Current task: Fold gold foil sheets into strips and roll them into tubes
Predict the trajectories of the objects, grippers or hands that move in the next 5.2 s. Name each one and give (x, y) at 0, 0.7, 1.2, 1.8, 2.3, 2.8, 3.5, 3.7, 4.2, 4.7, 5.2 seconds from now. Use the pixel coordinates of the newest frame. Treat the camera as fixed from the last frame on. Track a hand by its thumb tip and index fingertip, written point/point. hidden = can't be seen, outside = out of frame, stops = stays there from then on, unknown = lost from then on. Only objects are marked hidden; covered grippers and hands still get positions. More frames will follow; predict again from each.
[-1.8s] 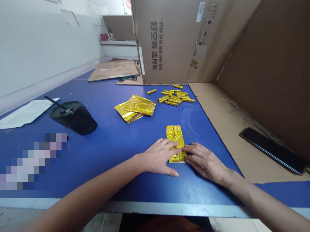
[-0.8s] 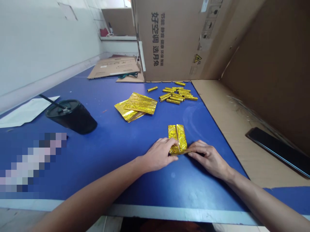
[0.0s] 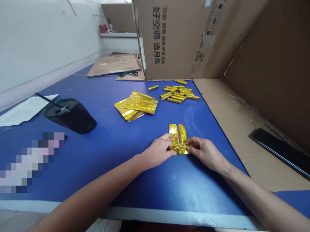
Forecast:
folded gold foil sheet: (178, 140) (179, 139) (179, 139) (179, 139) (179, 139) (178, 139) (178, 138) (179, 139) (179, 138) (178, 139) (187, 146)
left hand: (176, 153)/(177, 152) (175, 150)/(170, 151) (173, 146)/(168, 150) (174, 146)/(169, 147) (174, 147)/(168, 146) (177, 152)/(180, 150) (182, 167)/(184, 151) (182, 166)/(186, 151) (183, 166)/(184, 151) (183, 170)/(179, 150) (178, 159)/(176, 146)
right hand: (188, 148)/(184, 146) (189, 147)/(184, 144) (189, 147)/(185, 146) (189, 146)/(185, 144) (189, 146)/(185, 144) (189, 147)/(186, 144) (188, 146)/(185, 144) (192, 145)/(192, 140) (189, 169)/(182, 148) unknown

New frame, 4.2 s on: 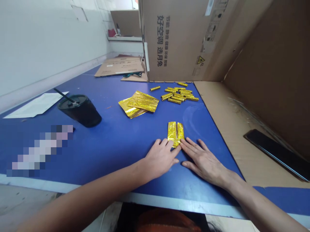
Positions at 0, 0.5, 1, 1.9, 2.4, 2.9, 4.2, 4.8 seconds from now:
folded gold foil sheet: (176, 135) (176, 135) (183, 142) (183, 149) (184, 147) (184, 147) (184, 144) (180, 152)
left hand: (178, 160)/(180, 147) (178, 163)/(175, 146) (174, 153)/(173, 142) (171, 152)/(173, 142) (176, 159)/(172, 141) (176, 173)/(175, 147) (177, 177)/(179, 152) (171, 154)/(175, 143)

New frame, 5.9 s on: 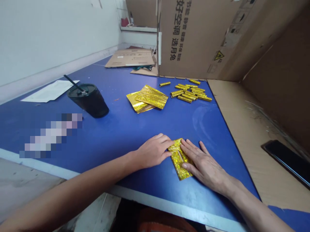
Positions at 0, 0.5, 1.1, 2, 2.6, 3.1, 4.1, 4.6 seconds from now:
left hand: (172, 153)/(176, 144) (172, 150)/(171, 150) (174, 150)/(169, 153) (178, 166)/(177, 154) (180, 164)/(176, 154) (179, 162)/(179, 153) (179, 166)/(177, 149) (172, 163)/(175, 150)

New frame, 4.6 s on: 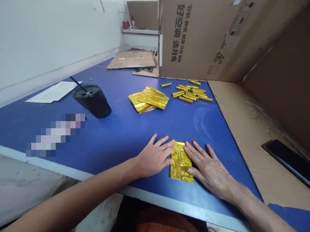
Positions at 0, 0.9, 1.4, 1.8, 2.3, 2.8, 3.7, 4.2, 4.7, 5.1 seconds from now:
folded gold foil sheet: (182, 162) (182, 162) (181, 161) (181, 162) (181, 162) (181, 162) (181, 155) stops
left hand: (173, 162)/(176, 149) (173, 187)/(182, 154) stops
right hand: (188, 169)/(184, 147) (191, 192)/(186, 149) (188, 205)/(183, 167) (202, 181)/(186, 176) (196, 179)/(187, 177) (197, 184)/(186, 181) (193, 157)/(193, 163) (194, 174)/(187, 171) (192, 163)/(188, 164) (192, 163)/(189, 162)

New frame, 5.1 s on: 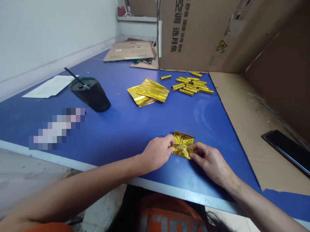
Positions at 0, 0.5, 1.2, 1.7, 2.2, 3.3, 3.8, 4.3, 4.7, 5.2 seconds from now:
left hand: (171, 148)/(173, 147) (171, 147)/(173, 142) (170, 147)/(174, 144) (173, 138)/(176, 135) (173, 138)/(175, 136) (181, 155)/(177, 140) (175, 145)/(177, 136) (173, 145)/(177, 138) (176, 147)/(181, 140) (183, 173)/(185, 146)
right hand: (192, 154)/(189, 153) (193, 153)/(189, 149) (192, 154)/(188, 156) (179, 164)/(175, 152) (175, 167)/(175, 153) (179, 174)/(178, 156) (169, 183)/(171, 158) (196, 150)/(188, 138) (183, 163)/(181, 141) (183, 172)/(184, 144)

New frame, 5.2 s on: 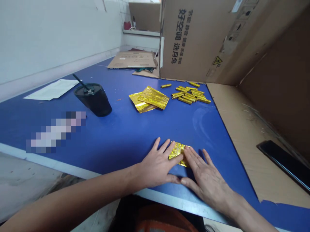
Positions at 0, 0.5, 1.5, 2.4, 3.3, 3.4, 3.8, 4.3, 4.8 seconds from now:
left hand: (181, 181)/(184, 154) (180, 183)/(185, 157) (178, 203)/(179, 166) (189, 201)/(185, 167) (172, 179)/(171, 156) (171, 178)/(171, 156) (178, 198)/(181, 161) (175, 198)/(180, 164) (176, 201)/(181, 165)
right hand: (181, 180)/(182, 151) (184, 173)/(183, 150) unknown

